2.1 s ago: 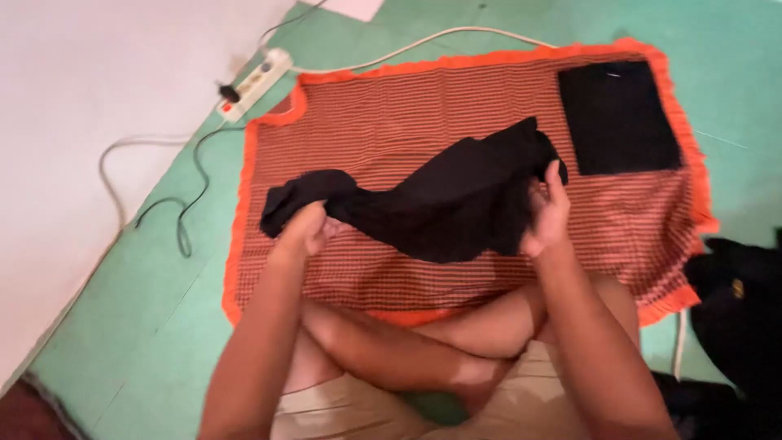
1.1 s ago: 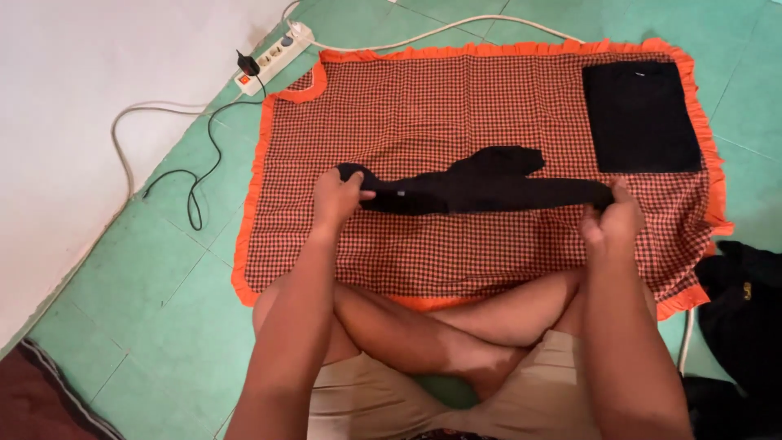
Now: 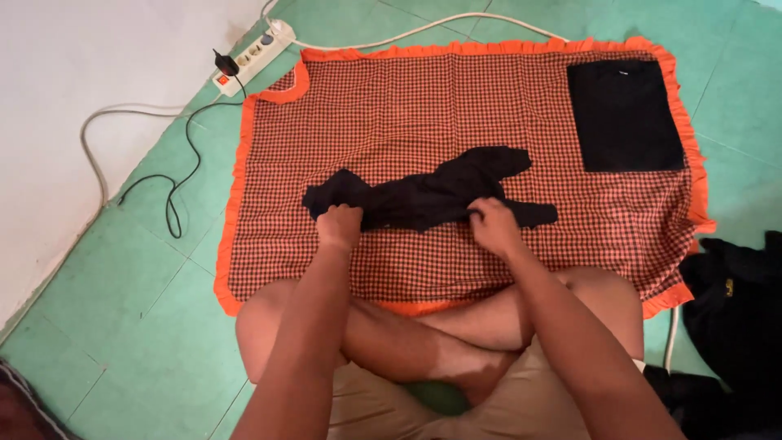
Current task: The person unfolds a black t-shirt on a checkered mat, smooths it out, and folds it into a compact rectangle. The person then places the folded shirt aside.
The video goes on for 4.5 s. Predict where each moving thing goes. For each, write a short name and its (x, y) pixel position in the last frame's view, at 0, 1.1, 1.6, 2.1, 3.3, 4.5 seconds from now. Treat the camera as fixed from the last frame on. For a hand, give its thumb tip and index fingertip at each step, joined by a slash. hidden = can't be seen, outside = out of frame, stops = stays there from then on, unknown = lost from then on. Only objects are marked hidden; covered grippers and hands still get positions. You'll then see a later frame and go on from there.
left hand: (351, 228)/(353, 223) (408, 227)/(415, 213) (401, 225)/(395, 212) (393, 210)/(382, 202) (414, 240)/(420, 218) (442, 219)/(433, 215)
right hand: (472, 215)/(468, 208) (472, 203)/(468, 195) (534, 180)/(546, 178) (489, 210)/(494, 208) (476, 212)/(475, 211) (439, 237)/(440, 202)

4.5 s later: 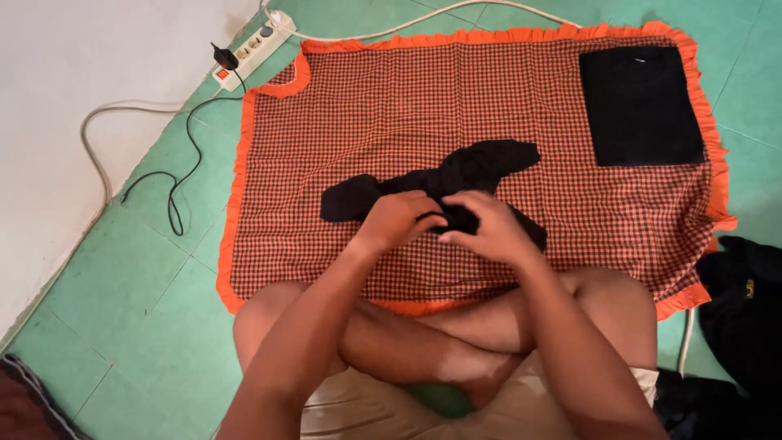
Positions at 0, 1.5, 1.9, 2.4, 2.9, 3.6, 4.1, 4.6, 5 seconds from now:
black t-shirt: (437, 183) (448, 197) (448, 183) (455, 195) (450, 196) (429, 198) (405, 205) (507, 159) (496, 171)
left hand: (447, 219)/(438, 214) (368, 181)/(373, 165) (453, 215)/(457, 208) (402, 184)/(397, 178) (388, 177)/(382, 177) (325, 160)/(326, 154) (379, 146)/(374, 133) (498, 92)/(499, 72) (453, 86)/(456, 69)
right hand: (444, 238)/(445, 201) (478, 203)/(484, 196) (465, 216)/(463, 209) (501, 230)/(508, 216) (491, 209)/(493, 197) (439, 266)/(444, 246) (393, 299)/(394, 284) (447, 240)/(478, 261) (468, 258)/(467, 231)

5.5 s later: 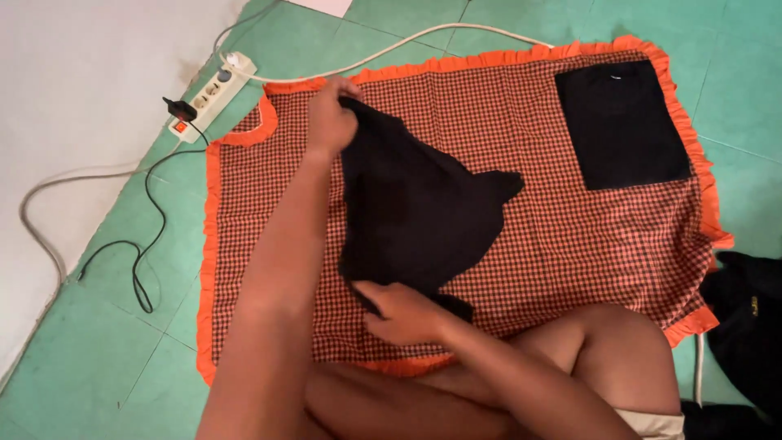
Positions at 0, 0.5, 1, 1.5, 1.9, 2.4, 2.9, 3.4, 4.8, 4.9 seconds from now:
black t-shirt: (413, 208) (367, 231) (355, 221) (356, 206) (360, 207) (352, 201) (365, 231) (368, 225) stops
left hand: (339, 117)/(357, 95) (332, 203)/(319, 201) (402, 271)/(386, 264) (340, 238)/(342, 225) (357, 251)/(353, 233) (331, 258)/(350, 234) (318, 311)/(321, 302) (415, 218)/(423, 188) (428, 203)/(427, 201) (429, 200)/(425, 197)
right hand: (366, 316)/(349, 286) (422, 270)/(429, 264) (472, 226)/(477, 230) (535, 206)/(539, 202) (505, 204)/(503, 175) (503, 196)/(491, 186) (529, 303)/(534, 287) (493, 217)/(519, 215) (486, 238)/(494, 230) (490, 230)/(499, 224)

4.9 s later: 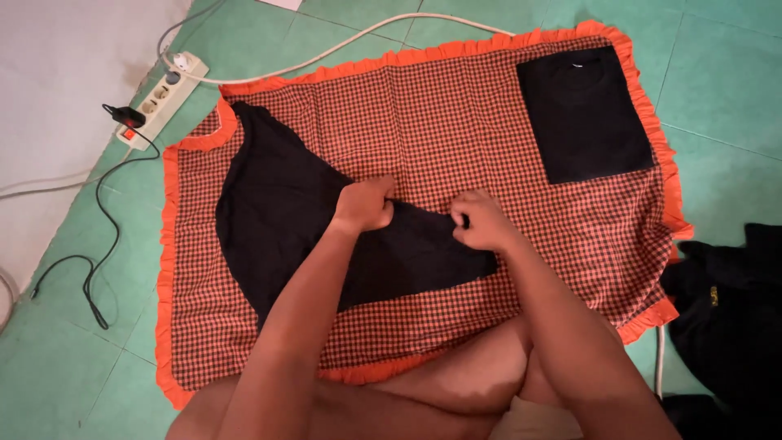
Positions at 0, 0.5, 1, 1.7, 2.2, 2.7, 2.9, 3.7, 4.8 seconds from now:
black t-shirt: (328, 230) (354, 223) (355, 209) (358, 229) (369, 224) (368, 223) (366, 220) (369, 222) (362, 212)
left hand: (389, 203)/(386, 200) (364, 165)/(364, 160) (391, 166)/(390, 141) (406, 324)/(400, 311) (270, 197)/(248, 180) (252, 162)/(232, 147) (237, 155)/(228, 155) (289, 155)/(302, 141) (376, 169)/(373, 163)
right hand: (454, 231)/(463, 225) (480, 152)/(476, 147) (468, 132)/(469, 113) (465, 292)/(480, 287) (471, 169)/(485, 156) (458, 135)/(475, 130) (470, 123)/(482, 125) (476, 114)/(469, 100) (475, 132)/(484, 125)

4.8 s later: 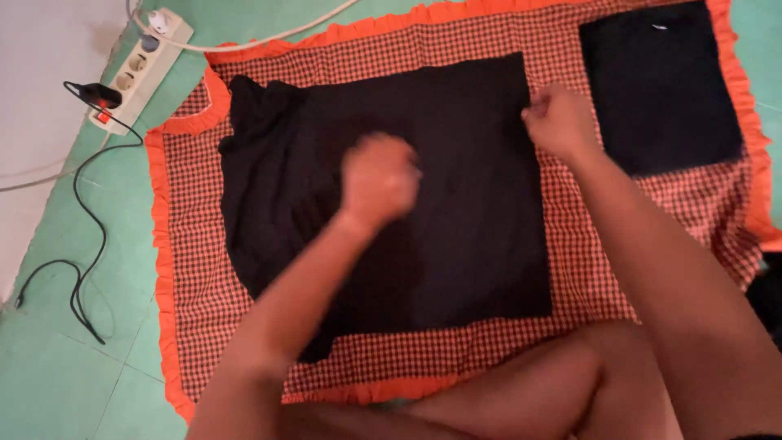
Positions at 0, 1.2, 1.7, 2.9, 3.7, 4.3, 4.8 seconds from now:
black t-shirt: (385, 208) (387, 231) (390, 216) (404, 197) (410, 196) (401, 207) (395, 202)
left hand: (409, 167)/(407, 160) (540, 341)/(534, 307) (519, 220)/(556, 205) (521, 79)/(522, 58) (509, 60)/(548, 28) (301, 342)/(289, 337) (311, 319)/(299, 312)
right hand: (525, 114)/(536, 105) (557, 289)/(539, 250) (548, 279)/(529, 238) (565, 281)/(575, 295) (565, 304)/(580, 298) (558, 292)/(567, 282) (410, 356)/(413, 340)

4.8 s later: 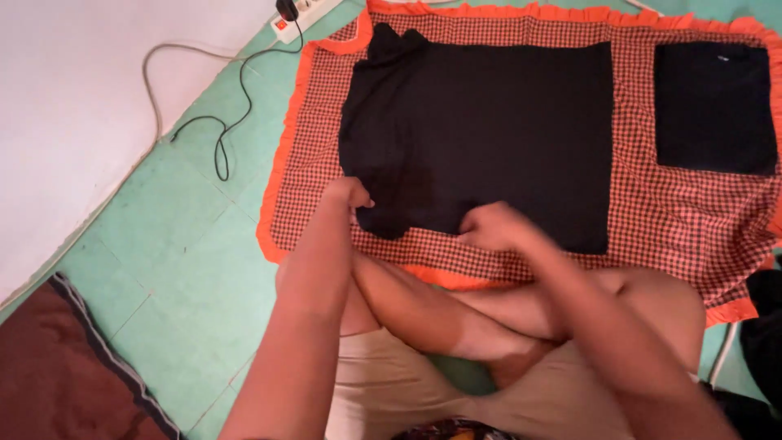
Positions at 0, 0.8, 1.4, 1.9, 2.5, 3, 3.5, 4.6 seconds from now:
left hand: (374, 215)/(364, 212) (377, 189)/(366, 189) (380, 176)/(366, 174) (376, 182)/(371, 163) (349, 176)/(351, 183) (345, 166)/(342, 170) (341, 171)/(344, 177) (324, 175)/(329, 179)
right hand: (457, 239)/(460, 235) (390, 219)/(401, 210) (406, 197)/(408, 202) (401, 203)/(414, 182) (386, 220)/(396, 223) (358, 122)/(350, 113) (357, 114)/(349, 115) (347, 202)/(362, 190)

